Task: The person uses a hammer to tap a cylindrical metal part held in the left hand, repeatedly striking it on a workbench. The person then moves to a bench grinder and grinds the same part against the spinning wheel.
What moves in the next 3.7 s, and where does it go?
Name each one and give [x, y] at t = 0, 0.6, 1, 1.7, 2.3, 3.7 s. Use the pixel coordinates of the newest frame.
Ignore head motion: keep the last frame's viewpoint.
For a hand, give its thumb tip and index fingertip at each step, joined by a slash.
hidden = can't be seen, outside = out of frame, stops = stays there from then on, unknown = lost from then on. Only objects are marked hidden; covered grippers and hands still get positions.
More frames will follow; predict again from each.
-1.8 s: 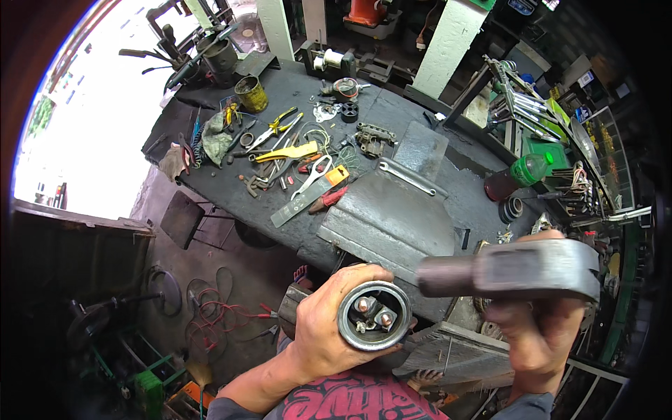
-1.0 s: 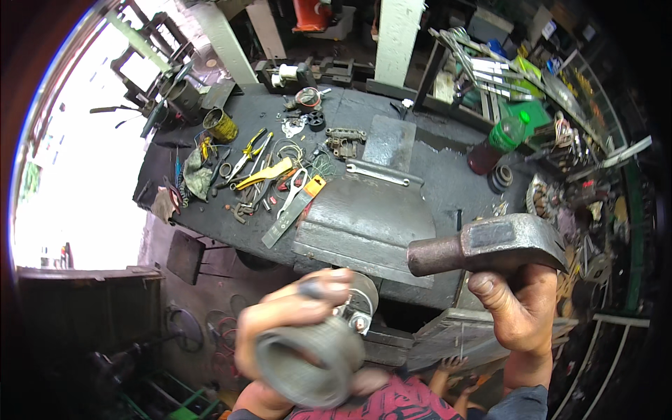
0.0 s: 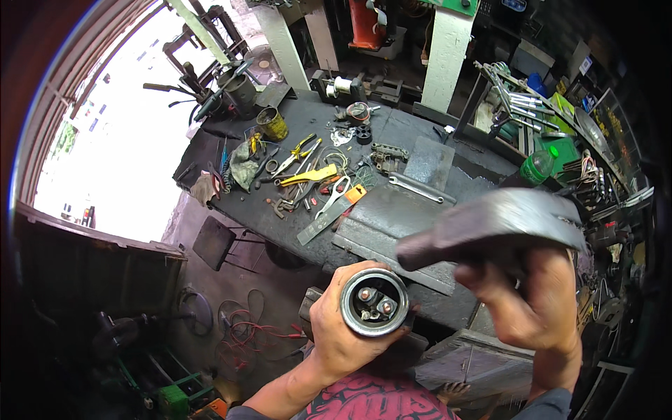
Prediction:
steel claw hammer: [499, 226] [486, 209] [568, 116] [518, 284] [485, 310] [541, 294]
hollow cylindrical metal sleeve: [374, 302] [384, 300] [385, 298] [270, 305] [291, 294] hidden
left hand: [411, 318]/[377, 266] [419, 313]/[386, 268] [417, 313]/[386, 268] [332, 338]/[271, 250] [332, 295]/[286, 259] [372, 271]/[338, 247]
right hand: [459, 277]/[461, 237] [442, 264]/[443, 215] [551, 172]/[504, 131] [497, 298]/[496, 279] [459, 317]/[467, 304] [518, 287]/[529, 282]

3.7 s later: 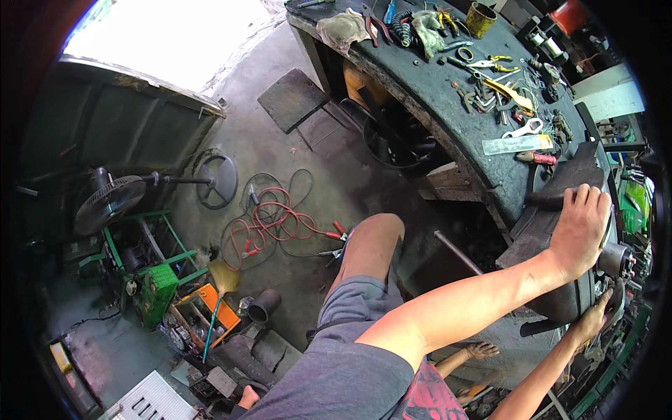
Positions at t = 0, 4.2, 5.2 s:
steel claw hammer: [614, 304] hidden [596, 308]
hollow cylindrical metal sleeve: hidden [351, 203] [615, 208]
left hand: [596, 234]/[601, 205] [355, 195]/[357, 199] [612, 243]/[617, 201]
right hand: [610, 291]/[607, 292] [592, 323]/[604, 330] [596, 294]/[603, 299]

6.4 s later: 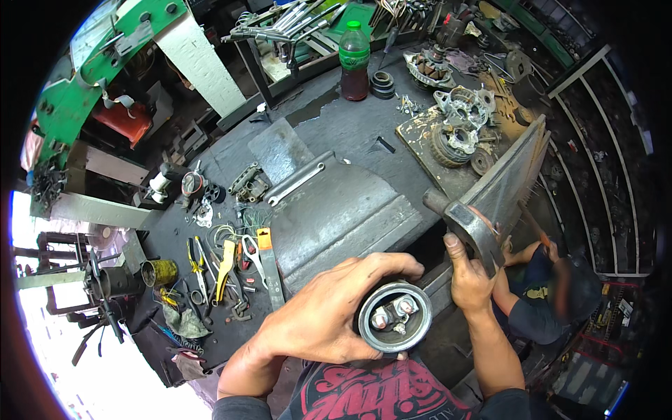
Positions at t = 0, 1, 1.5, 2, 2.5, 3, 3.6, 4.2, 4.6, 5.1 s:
steel claw hammer: [471, 232] [418, 410] [418, 412] outside outside [439, 405] [415, 406] [460, 394] [472, 397] outside
hollow cylindrical metal sleeve: [395, 317] [409, 306] [412, 308] [381, 333] [391, 312] [395, 317] [392, 311] [384, 314] [379, 308] [386, 308]
left hand: [397, 351]/[413, 270] [403, 333]/[429, 286] [403, 332]/[431, 284] [402, 359]/[422, 298] [399, 335]/[417, 280] [401, 327]/[419, 284] [400, 321]/[416, 280] [411, 327]/[412, 279] [407, 318]/[401, 269] [404, 315]/[402, 266]
right hand: [448, 236]/[460, 213] [396, 402]/[424, 390] [390, 407]/[414, 397] [414, 416]/[432, 403] [404, 416]/[432, 403] [396, 396]/[425, 385] [387, 404]/[418, 395] [434, 400]/[442, 383] [435, 403]/[460, 381] outside/[532, 388]

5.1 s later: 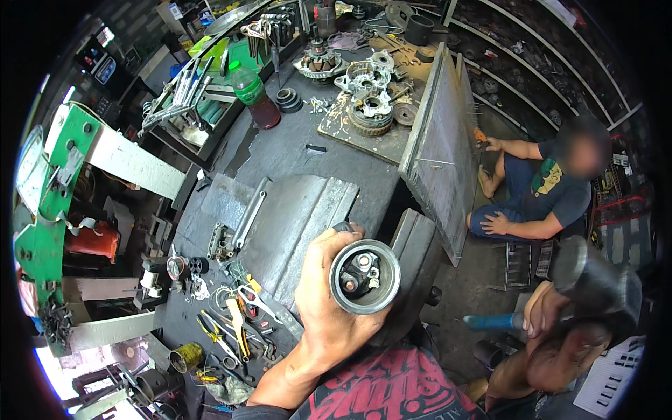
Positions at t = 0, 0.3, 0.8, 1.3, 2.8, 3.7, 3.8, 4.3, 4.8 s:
steel claw hammer: [596, 289] [503, 293] [505, 279] [497, 295] [436, 370] [473, 348] [473, 345] [478, 322] [503, 233]
hollow cylindrical metal sleeve: [364, 277] [360, 276] [370, 306] [372, 291] [373, 282] [355, 315] [327, 304] [279, 282] [371, 283]
left hand: [387, 276]/[353, 233] [392, 270]/[356, 234] [420, 308]/[370, 252] [408, 300]/[375, 242] [387, 293]/[378, 241] [392, 317]/[377, 263] [387, 318]/[348, 250] [320, 317]/[287, 234] [432, 313]/[349, 239]
right hand: [552, 339]/[542, 269] [464, 326]/[479, 288] [498, 290]/[481, 313] [485, 307]/[470, 323] [398, 372]/[420, 349] [441, 360]/[452, 340] [443, 355]/[453, 338] [453, 339]/[459, 326] [492, 262]/[487, 238]

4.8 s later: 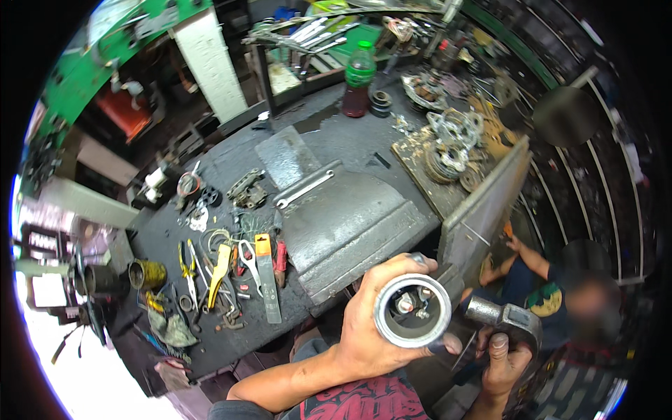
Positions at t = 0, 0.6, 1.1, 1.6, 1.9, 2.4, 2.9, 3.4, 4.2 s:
steel claw hammer: [512, 320] [537, 222] [377, 180] [348, 211] [338, 227] [322, 256] [379, 411] [334, 279] [347, 189]
hollow cylindrical metal sleeve: [413, 311] [407, 285] [404, 292] [404, 283] [413, 283] [409, 284] [403, 268] [424, 278] [414, 286]
left hand: [447, 358]/[416, 265] [445, 295]/[389, 257] [444, 282]/[371, 272] [441, 279]/[366, 282] [451, 276]/[370, 282] [448, 267]/[368, 282] [434, 256]/[365, 274] [455, 266]/[377, 283] [445, 271]/[369, 285]
right hand: [496, 339]/[495, 318] [522, 264]/[510, 224] [399, 276]/[359, 237] [405, 301]/[355, 265] [407, 297]/[342, 276] [409, 311]/[320, 298] [436, 413]/[358, 388] [415, 330]/[279, 266] [441, 262]/[286, 197]

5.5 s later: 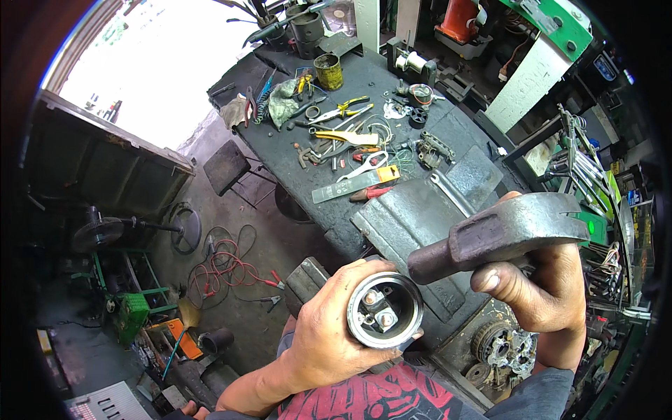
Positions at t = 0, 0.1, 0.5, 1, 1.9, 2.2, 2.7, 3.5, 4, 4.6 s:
steel claw hammer: [504, 231] [506, 231] [492, 230] [533, 220] [524, 240] [513, 239] [488, 241] [481, 231] [470, 246] [490, 206]
hollow cylindrical metal sleeve: [385, 311] [384, 309] [381, 310] [284, 298] [370, 314] [372, 308] [378, 306] [384, 308] [383, 306] [376, 313]
left hand: [406, 344]/[380, 266] [405, 342]/[383, 268] [402, 350]/[378, 271] [342, 341]/[276, 225] [368, 344]/[373, 280] [410, 342]/[392, 263] [400, 332]/[385, 263] [410, 335]/[385, 263] [409, 331]/[382, 262] [416, 339]/[385, 260]
right hand: [462, 335]/[474, 218] [461, 339]/[474, 227] [449, 323]/[463, 241] [505, 277]/[509, 201] [501, 274]/[500, 232] [493, 270]/[492, 237] [439, 325]/[456, 237] [429, 316]/[446, 239] [424, 304]/[432, 257] [442, 286]/[449, 222]

